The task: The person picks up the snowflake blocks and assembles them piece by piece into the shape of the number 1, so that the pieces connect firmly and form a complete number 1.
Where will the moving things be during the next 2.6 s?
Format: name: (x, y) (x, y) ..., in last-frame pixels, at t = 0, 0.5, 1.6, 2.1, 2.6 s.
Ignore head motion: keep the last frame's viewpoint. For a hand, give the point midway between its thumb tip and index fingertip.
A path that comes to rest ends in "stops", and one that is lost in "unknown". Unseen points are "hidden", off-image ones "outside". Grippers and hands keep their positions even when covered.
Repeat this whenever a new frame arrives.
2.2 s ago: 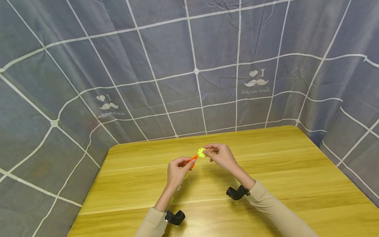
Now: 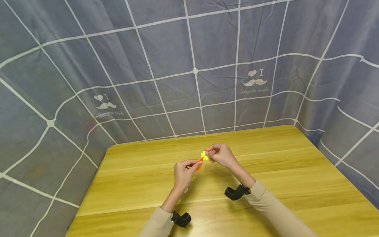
yellow snowflake block: (204, 155) (205, 153) (207, 149) stops
multicolored chain of snowflake blocks: (193, 177) (194, 178) (202, 175) (204, 173) (207, 170)
right hand: (204, 154) (204, 151) (207, 147) stops

